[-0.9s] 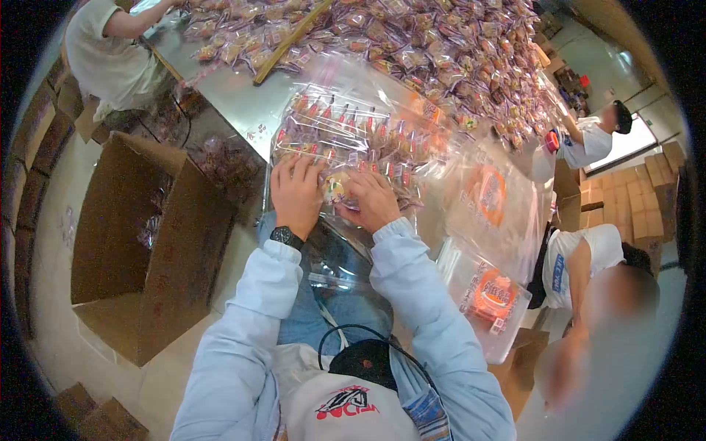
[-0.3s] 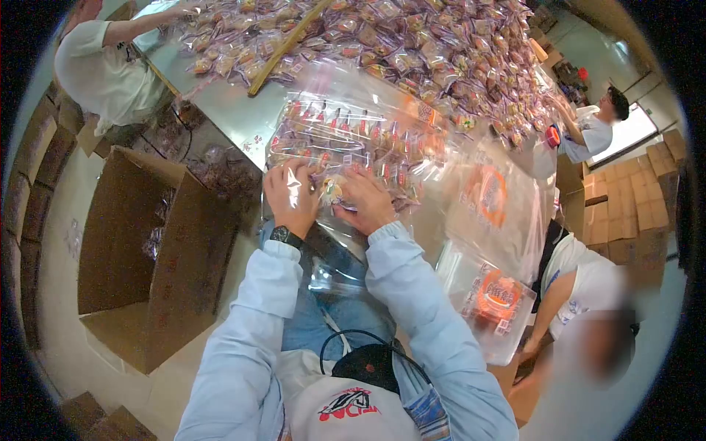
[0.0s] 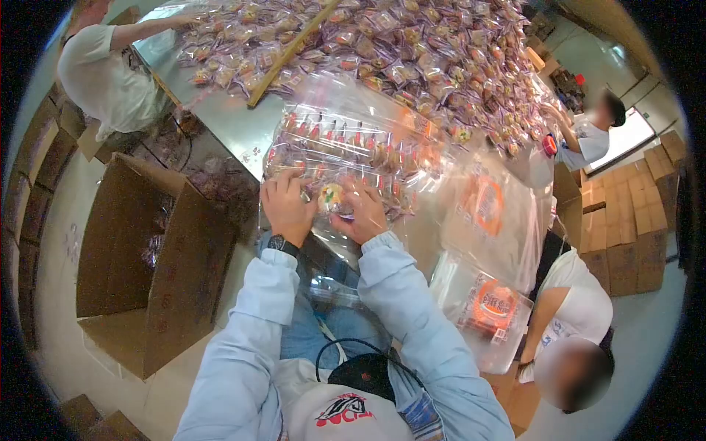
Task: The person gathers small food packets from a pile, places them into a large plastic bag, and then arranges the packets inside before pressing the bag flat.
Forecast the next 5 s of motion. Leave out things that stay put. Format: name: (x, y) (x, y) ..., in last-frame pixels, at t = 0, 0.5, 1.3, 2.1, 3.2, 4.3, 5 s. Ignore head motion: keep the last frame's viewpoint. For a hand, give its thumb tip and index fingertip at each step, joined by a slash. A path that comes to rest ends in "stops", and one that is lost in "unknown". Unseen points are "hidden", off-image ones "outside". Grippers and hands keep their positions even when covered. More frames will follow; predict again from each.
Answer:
small wrapped cake packet: (331, 197) (331, 191) (337, 177) hidden hidden hidden hidden
left hand: (314, 196)/(306, 181) (313, 194)/(303, 180) (317, 189)/(304, 165) (324, 201)/(318, 170) (312, 189)/(315, 160) (325, 188)/(335, 165) (330, 191)/(334, 168)
right hand: (332, 215)/(337, 191) (337, 206)/(340, 182) (330, 191)/(330, 170) (335, 198)/(331, 169) (332, 191)/(331, 163) (349, 187)/(354, 167) (350, 195)/(350, 168)

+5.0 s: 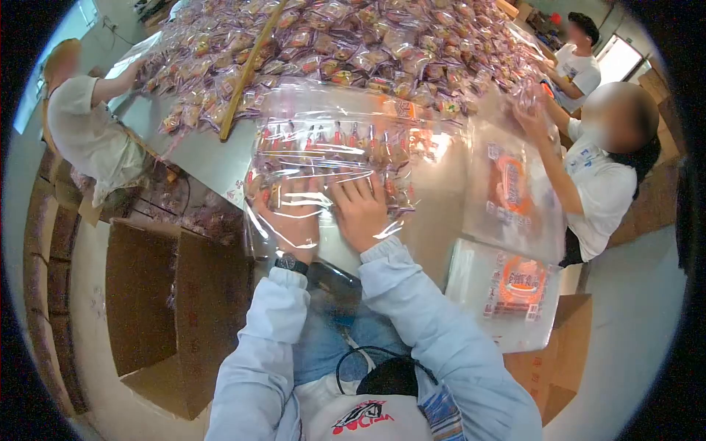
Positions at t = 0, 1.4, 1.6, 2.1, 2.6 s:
left hand: (320, 207)/(318, 183) (252, 245)/(248, 237) (259, 265)/(255, 263) (279, 221)/(267, 193) (261, 239)/(254, 224)
right hand: (342, 206)/(333, 179) (261, 226)/(261, 204) (266, 224)/(258, 204) (272, 219)/(262, 195) (273, 223)/(261, 202)

